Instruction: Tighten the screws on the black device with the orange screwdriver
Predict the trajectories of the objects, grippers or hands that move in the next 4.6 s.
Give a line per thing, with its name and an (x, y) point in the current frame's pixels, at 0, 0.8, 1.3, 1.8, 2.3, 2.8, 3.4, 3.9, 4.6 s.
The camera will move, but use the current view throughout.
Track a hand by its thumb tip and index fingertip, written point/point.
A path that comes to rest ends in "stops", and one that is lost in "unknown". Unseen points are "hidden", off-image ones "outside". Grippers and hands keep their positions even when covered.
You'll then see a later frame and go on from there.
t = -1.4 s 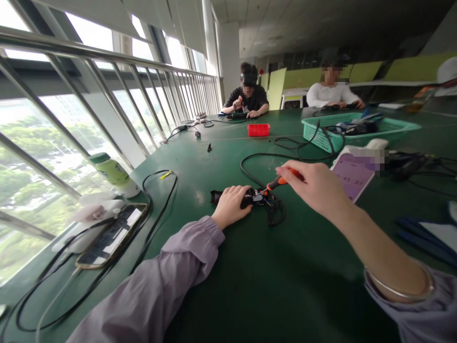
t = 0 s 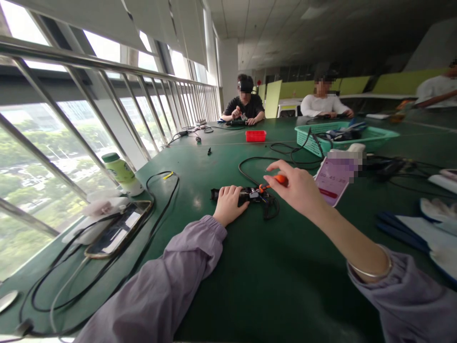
orange and black screwdriver: (273, 183) (256, 162) stops
black corded device: (243, 195) (240, 183) stops
left hand: (248, 202)/(243, 190) (244, 190)/(241, 181) (244, 187)/(241, 178) (245, 188)/(241, 179) (245, 188)/(241, 179) (244, 188)/(244, 174) stops
right hand: (267, 178)/(268, 174) (252, 148)/(261, 163) (257, 152)/(264, 159) (257, 159)/(262, 167) (256, 157)/(263, 168) (258, 152)/(264, 163) (260, 158)/(261, 159) (262, 165)/(260, 160) (253, 159)/(260, 169)

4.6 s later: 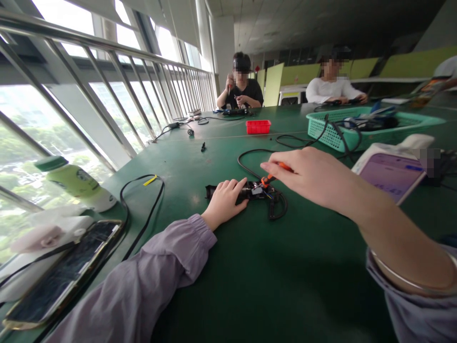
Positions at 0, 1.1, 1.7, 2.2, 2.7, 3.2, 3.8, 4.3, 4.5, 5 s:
right hand: (267, 166)/(277, 181) (280, 174)/(273, 163) (279, 162)/(278, 164) (277, 169)/(285, 179) (278, 173)/(280, 168) (276, 178)/(297, 182) (276, 173)/(293, 177) (269, 176)/(303, 191) (276, 176)/(290, 173) (267, 179)/(298, 188)

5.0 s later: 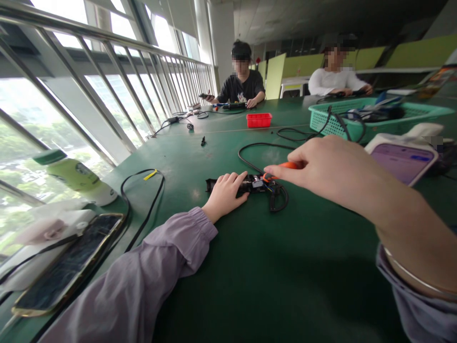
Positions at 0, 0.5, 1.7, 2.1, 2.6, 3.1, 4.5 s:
orange and black screwdriver: (276, 171) (276, 166) (297, 201) (287, 201) (291, 197) (291, 200) (290, 204)
right hand: (267, 169)/(299, 178) (265, 159)/(299, 172) (302, 206)/(303, 201) (306, 195)/(296, 192) (312, 197)/(300, 197) (303, 204)/(304, 196) (297, 211)/(299, 203)

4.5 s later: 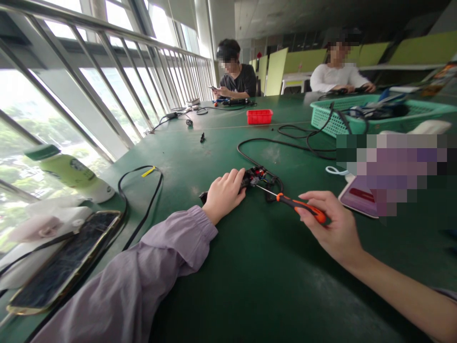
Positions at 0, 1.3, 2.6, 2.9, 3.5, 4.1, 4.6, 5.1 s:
orange and black screwdriver: (291, 203) (293, 197) (298, 198) (301, 192) (300, 191) (299, 197) (300, 192) (298, 199)
right hand: (298, 210)/(300, 201) (304, 198)/(298, 200) (319, 194)/(307, 193) (312, 199)/(321, 187) (312, 199)/(323, 187) (310, 200)/(312, 193) (311, 200)/(319, 188) (308, 202)/(308, 196)

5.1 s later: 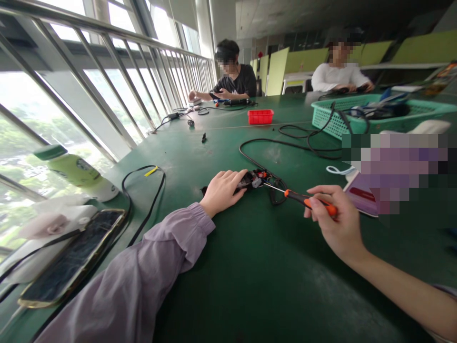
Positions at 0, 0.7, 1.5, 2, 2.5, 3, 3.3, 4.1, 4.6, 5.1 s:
right hand: (308, 201)/(308, 195) (308, 197)/(306, 194) (311, 203)/(319, 189) (306, 207)/(308, 199) (306, 209)/(307, 199) (308, 206)/(314, 194) (309, 206)/(314, 193) (305, 205)/(307, 196) (307, 206)/(313, 191) (306, 206)/(308, 194)

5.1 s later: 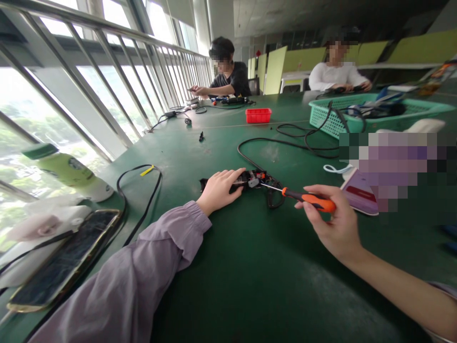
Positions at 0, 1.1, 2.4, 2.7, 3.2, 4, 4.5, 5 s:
orange and black screwdriver: (296, 195) (293, 194) (294, 182) (294, 186) (295, 181) (286, 162) (283, 168) (280, 172)
left hand: (241, 187)/(245, 170) (240, 185)/(242, 169) (240, 178)/(240, 169) (240, 178)/(240, 170) (239, 175)/(237, 178) (233, 173)/(232, 181) (233, 173)/(233, 178) (232, 172)/(233, 178)
right hand: (303, 205)/(305, 192) (300, 201)/(302, 188) (310, 188)/(304, 182) (311, 192)/(303, 185) (318, 180)/(317, 167) (298, 145)/(297, 167) (295, 155)/(289, 176) (290, 164)/(288, 180)

